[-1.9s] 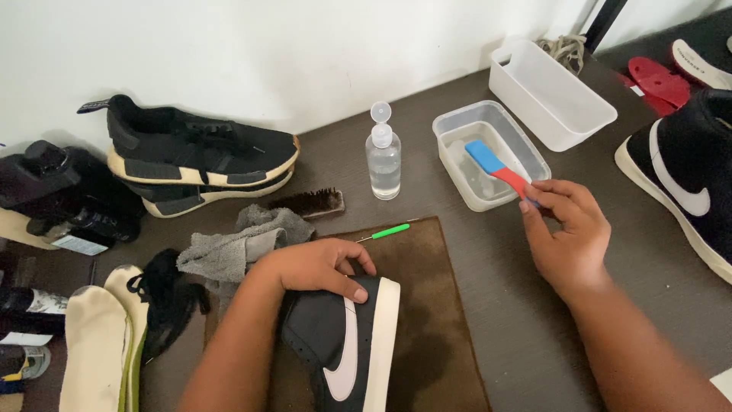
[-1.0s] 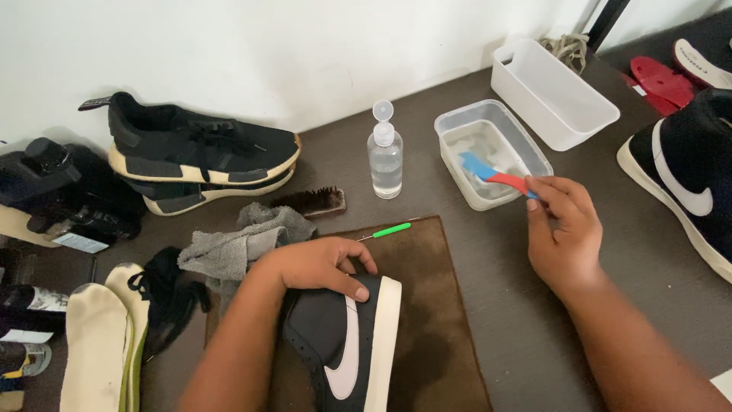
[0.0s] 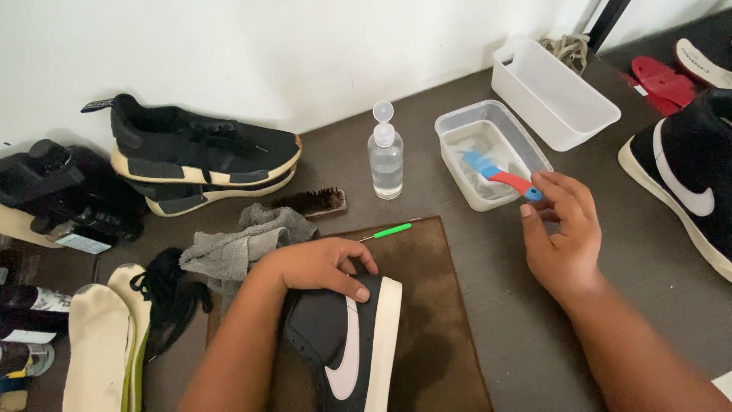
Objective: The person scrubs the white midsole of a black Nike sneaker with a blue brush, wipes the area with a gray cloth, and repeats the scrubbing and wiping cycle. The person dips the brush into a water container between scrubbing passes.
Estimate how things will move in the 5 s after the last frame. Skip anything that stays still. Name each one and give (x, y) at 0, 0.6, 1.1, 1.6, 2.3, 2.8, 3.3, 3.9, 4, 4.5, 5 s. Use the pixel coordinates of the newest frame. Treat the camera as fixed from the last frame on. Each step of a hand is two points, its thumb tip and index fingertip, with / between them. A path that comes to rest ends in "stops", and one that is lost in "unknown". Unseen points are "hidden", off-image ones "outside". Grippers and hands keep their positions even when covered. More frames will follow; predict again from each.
right hand: (528, 207)/(535, 180) (525, 209)/(532, 183) (524, 208)/(531, 184) (523, 209)/(529, 184) (521, 211)/(526, 186) (520, 211)/(524, 186) (519, 211)/(521, 187) (521, 209)/(524, 185) (526, 208)/(528, 183) (529, 203)/(533, 197) (527, 206)/(541, 201)

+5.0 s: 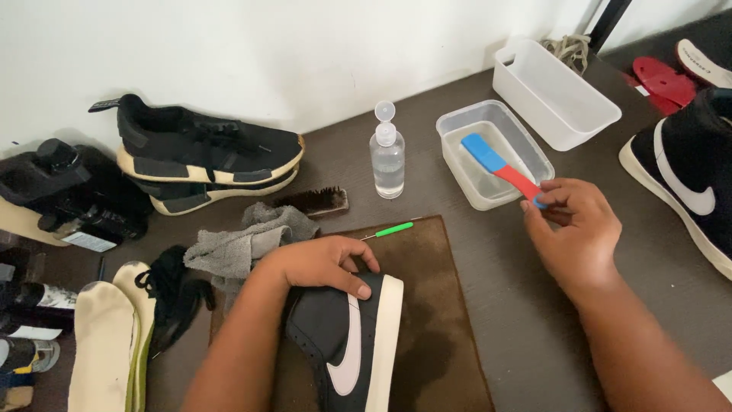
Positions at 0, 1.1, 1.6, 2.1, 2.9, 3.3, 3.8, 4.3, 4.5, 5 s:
blue and red scrub brush: (502, 169) (514, 160) (521, 159) stops

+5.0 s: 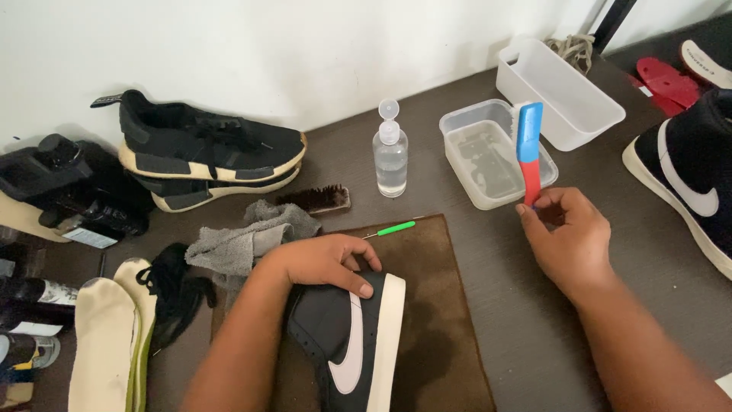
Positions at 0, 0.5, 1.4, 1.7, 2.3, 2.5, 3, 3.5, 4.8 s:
blue and red scrub brush: (528, 158) (521, 158) (514, 167) (516, 170) (526, 164) (549, 149) (517, 142) (528, 138) (535, 139)
right hand: (525, 209)/(539, 208) (528, 208)/(542, 207) (537, 211)/(547, 182) (539, 213)/(548, 172) (525, 211)/(540, 181) (543, 203)/(555, 177) (538, 157)/(545, 158) (546, 163)/(539, 136) (556, 160)/(552, 133)

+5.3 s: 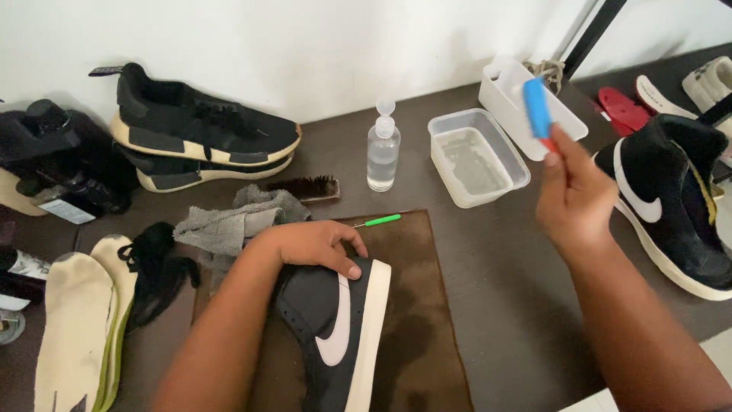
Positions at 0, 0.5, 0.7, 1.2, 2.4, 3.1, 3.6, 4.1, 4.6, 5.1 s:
blue and red scrub brush: (544, 132) (554, 131) (512, 152) (426, 252) (379, 298) (374, 311) (385, 254) (375, 310) (384, 292) (382, 273)
left hand: (357, 274)/(365, 261) (358, 275)/(364, 261) (360, 278)/(363, 261) (361, 273)/(362, 259) (366, 267)/(367, 265) (363, 266)/(364, 260) (360, 269)/(351, 268) (358, 272)/(355, 268) stops
right hand: (554, 157)/(560, 130) (544, 168)/(552, 146) (530, 172)/(521, 151) (416, 233)/(436, 243) (355, 259)/(385, 259) (347, 275)/(385, 270) (364, 232)/(393, 236) (362, 262)/(392, 268) (366, 242)/(393, 248) (362, 235)/(393, 240)

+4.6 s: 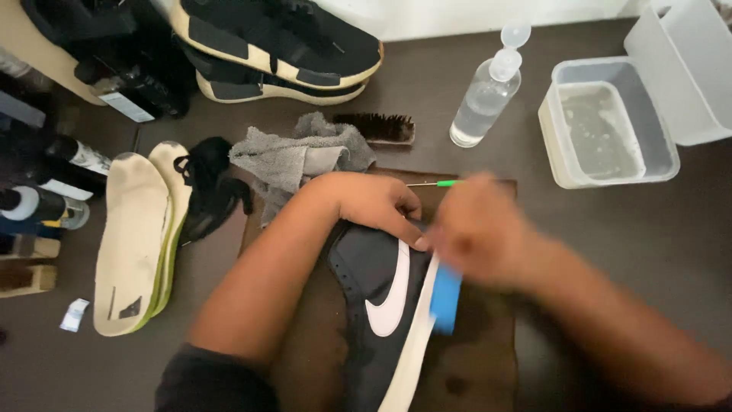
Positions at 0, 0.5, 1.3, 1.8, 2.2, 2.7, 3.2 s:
blue and red scrub brush: (450, 276) (454, 257) (418, 342) (458, 242) (463, 233) (425, 344) (452, 260)
right hand: (441, 214)/(473, 228) (440, 207)/(478, 221) (412, 273)/(445, 289) (443, 211)/(476, 223) (444, 205)/(480, 216) (404, 259)/(440, 272) (414, 244)/(446, 258)

